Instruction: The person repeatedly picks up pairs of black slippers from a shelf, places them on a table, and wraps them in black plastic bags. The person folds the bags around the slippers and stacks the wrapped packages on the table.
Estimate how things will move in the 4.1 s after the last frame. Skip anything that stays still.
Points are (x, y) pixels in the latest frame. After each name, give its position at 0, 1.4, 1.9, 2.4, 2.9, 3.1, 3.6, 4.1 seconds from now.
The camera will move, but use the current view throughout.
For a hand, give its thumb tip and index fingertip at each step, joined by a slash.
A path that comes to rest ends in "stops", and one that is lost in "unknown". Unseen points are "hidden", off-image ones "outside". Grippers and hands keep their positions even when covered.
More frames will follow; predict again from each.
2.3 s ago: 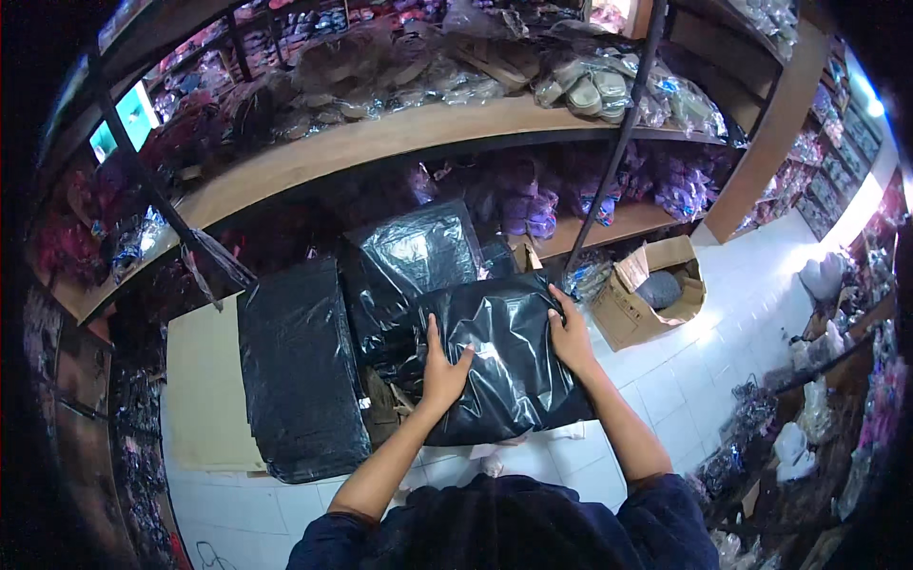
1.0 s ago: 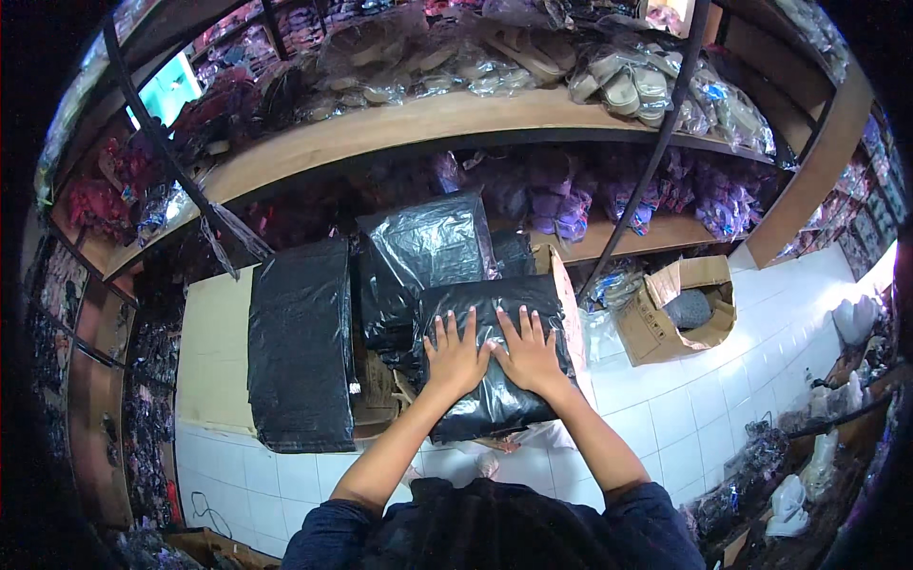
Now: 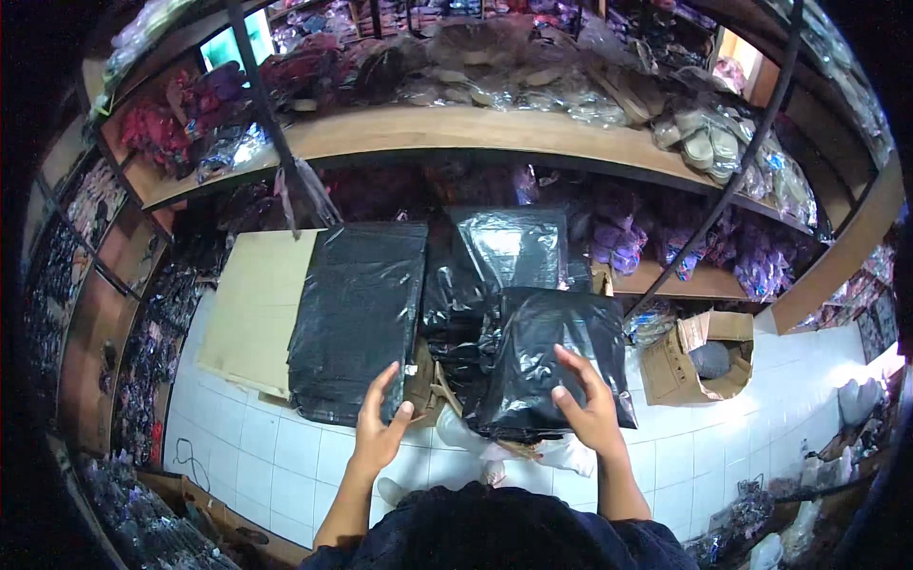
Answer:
left hand: (411, 402)/(393, 367) (201, 407)/(200, 390) (189, 329)/(190, 316) (180, 292)/(185, 283) (177, 205)/(183, 201) (194, 168)/(201, 167) (222, 153)/(226, 160) (203, 153)/(207, 153)
right hand: (555, 390)/(561, 351) (249, 394)/(252, 371) (232, 304)/(235, 285) (220, 270)/(226, 255) (217, 179)/(223, 173) (230, 141)/(239, 139) (248, 127)/(261, 133) (233, 127)/(235, 128)

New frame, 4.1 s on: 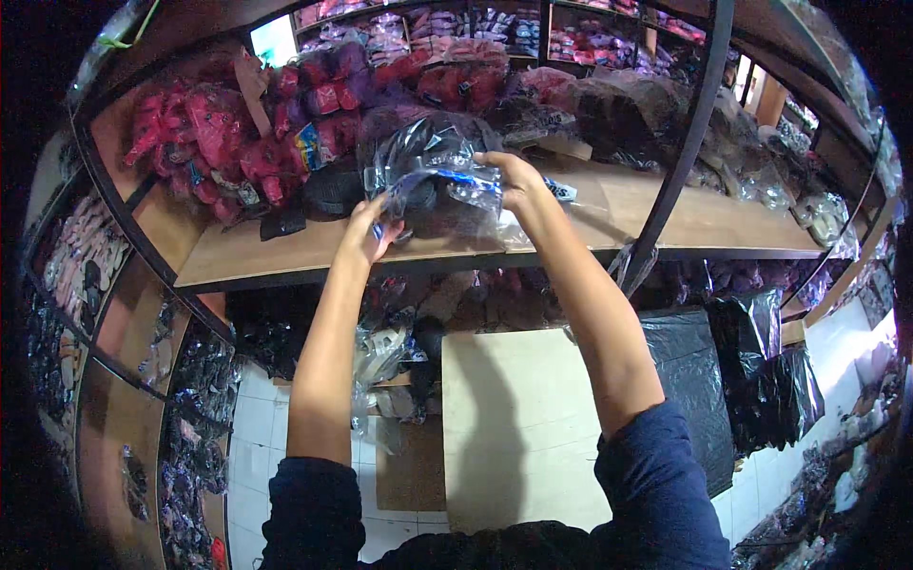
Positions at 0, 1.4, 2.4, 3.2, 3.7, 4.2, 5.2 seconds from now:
black slippers in clear bag: (435, 174) (568, 444) (559, 447) (567, 442) (574, 442) (578, 460) (609, 491)
left hand: (381, 193)/(383, 195) (538, 483)/(532, 478) (510, 404)/(511, 415) (525, 395)/(530, 396) (543, 399)/(542, 390) (549, 404)/(557, 409) (584, 449)/(576, 427)
right hand: (473, 155)/(469, 158) (603, 468)/(607, 448) (593, 385)/(590, 397) (593, 378)/(586, 383) (604, 379)/(589, 383) (604, 392)/(587, 406) (642, 436)/(632, 434)

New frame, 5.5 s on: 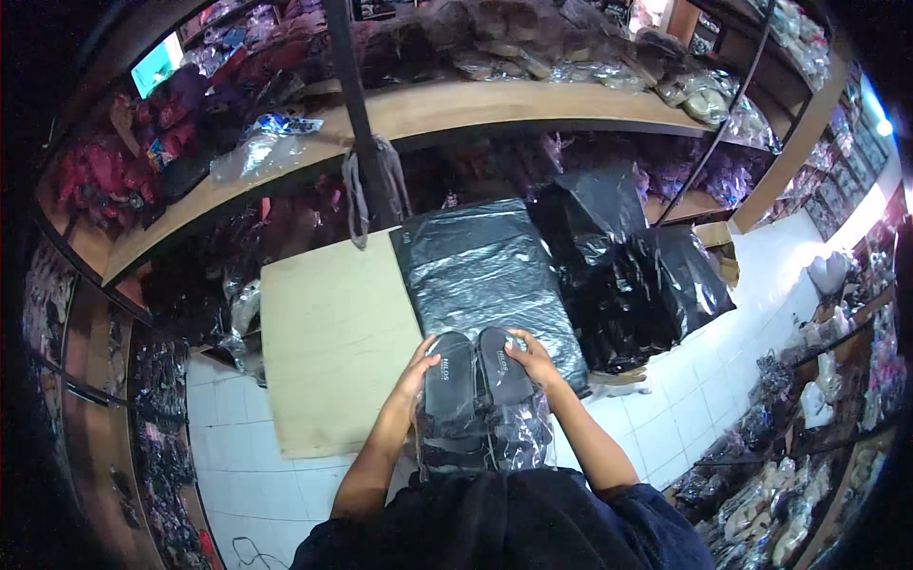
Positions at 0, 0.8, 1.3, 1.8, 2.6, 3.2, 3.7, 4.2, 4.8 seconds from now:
black slippers in clear bag: (482, 403) (544, 431) (539, 437) (534, 437) (550, 442) (553, 442) (541, 442) (527, 437) (534, 426)
left hand: (438, 357)/(437, 335) (507, 396)/(495, 375) (505, 403)/(492, 398) (489, 406)/(469, 389) (510, 412)/(516, 417) (515, 411)/(509, 401) (501, 416)/(487, 401) (486, 417)/(475, 390) (491, 402)/(477, 386)
right hand: (504, 347)/(506, 334) (559, 372)/(552, 365) (548, 379)/(543, 369) (547, 383)/(548, 367) (566, 385)/(565, 383) (568, 387)/(561, 385) (551, 388)/(542, 392) (538, 386)/(532, 380) (547, 376)/(552, 341)

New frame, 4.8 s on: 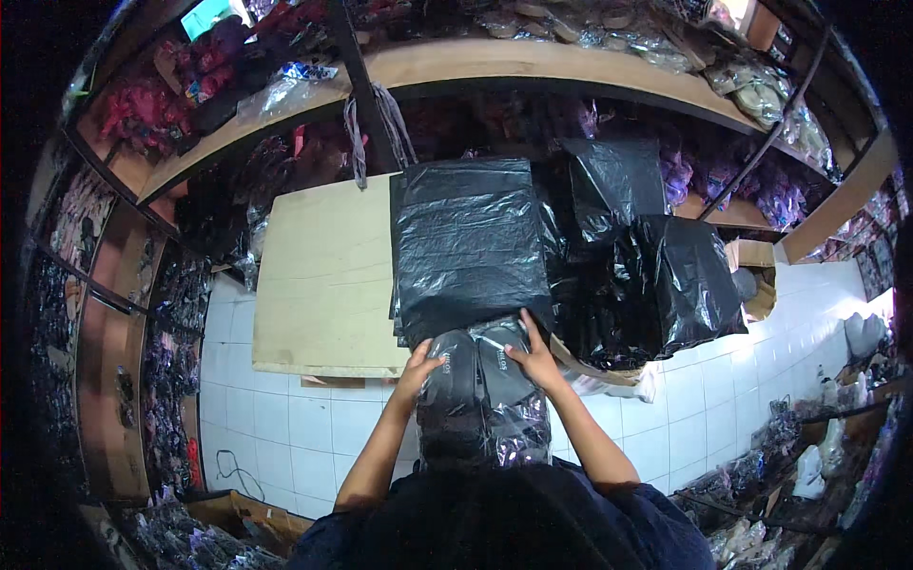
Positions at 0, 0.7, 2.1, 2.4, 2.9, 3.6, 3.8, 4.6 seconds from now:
black slippers in clear bag: (481, 396) (483, 385) (469, 330) (465, 192) (437, 210) (447, 228) (449, 234) hidden
black plastic mailer bag: (471, 256) (472, 257) (465, 255) (468, 242) (455, 258) (463, 267) (465, 276) (413, 248)
left hand: (441, 359)/(438, 341) (424, 358)/(410, 347) (391, 324)/(392, 344) (374, 188)/(386, 201) (326, 219)/(333, 234) (356, 250)/(359, 252) (352, 252)/(359, 254) (301, 223)/(295, 246)
right hand: (506, 348)/(524, 313) (541, 343)/(561, 319) (548, 342)/(545, 348) (572, 206)/(567, 221) (605, 212)/(589, 225) (585, 272)/(643, 242) (569, 264)/(591, 228) (527, 218)/(544, 229)

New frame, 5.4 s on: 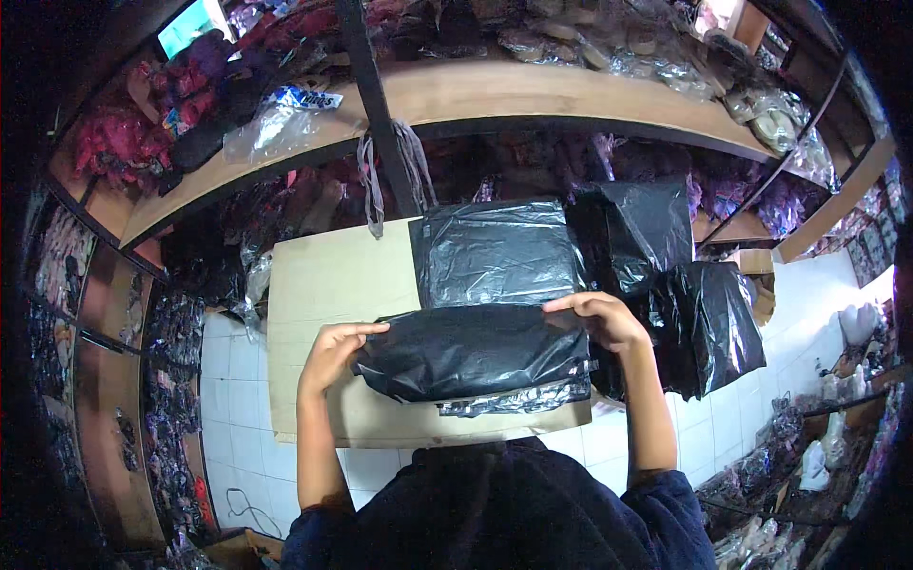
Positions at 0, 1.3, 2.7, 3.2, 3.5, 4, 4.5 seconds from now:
black plastic mailer bag: (474, 352) (475, 354) (502, 325) stops
left hand: (360, 344)/(380, 330) (389, 364)/(396, 354) (441, 287)/(442, 301) (439, 292)/(441, 302) (446, 283)/(432, 276) (501, 291)/(487, 261) (496, 287)/(480, 262)
right hand: (584, 319)/(553, 309) (559, 332)/(546, 325) (553, 295)/(558, 309) (551, 298)/(557, 308) (556, 288)/(584, 277) (508, 294)/(519, 263) (512, 293)/(523, 262)

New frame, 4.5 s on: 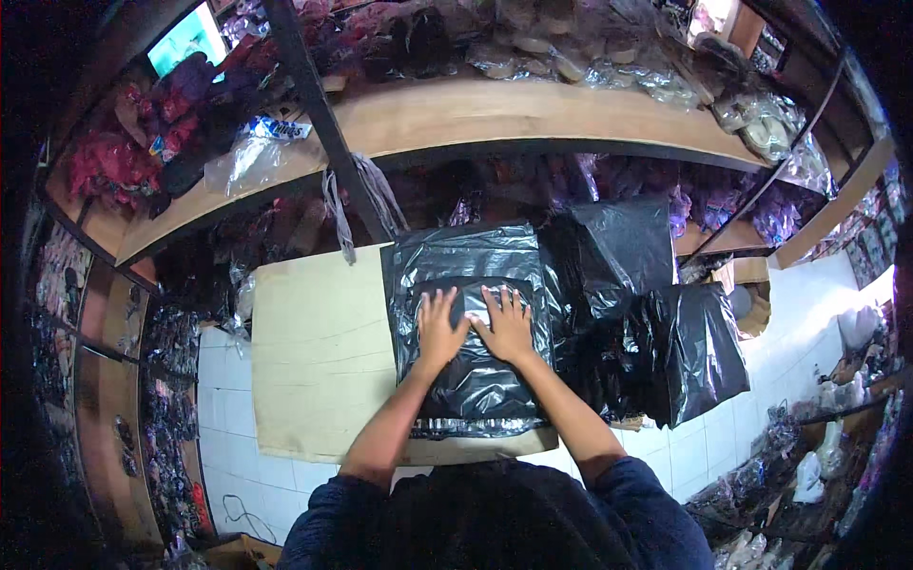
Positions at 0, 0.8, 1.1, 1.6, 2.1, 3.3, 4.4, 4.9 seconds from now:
black plastic mailer bag: (475, 349) (474, 348) (473, 353) (494, 363) (643, 371) (701, 341) (680, 343) (668, 343)
left hand: (463, 314)/(447, 289) (425, 321)/(422, 321) (423, 329)/(418, 324) (435, 331)/(434, 334) (590, 323)/(582, 331) (672, 316)/(662, 324) (661, 344)/(639, 339) (648, 348)/(652, 350)
right hand: (480, 320)/(491, 289) (512, 319)/(533, 313) (518, 327)/(541, 317) (554, 338)/(562, 334) (701, 332)/(699, 330) (730, 298)/(720, 298) (719, 326)/(710, 307) (705, 328)/(686, 329)

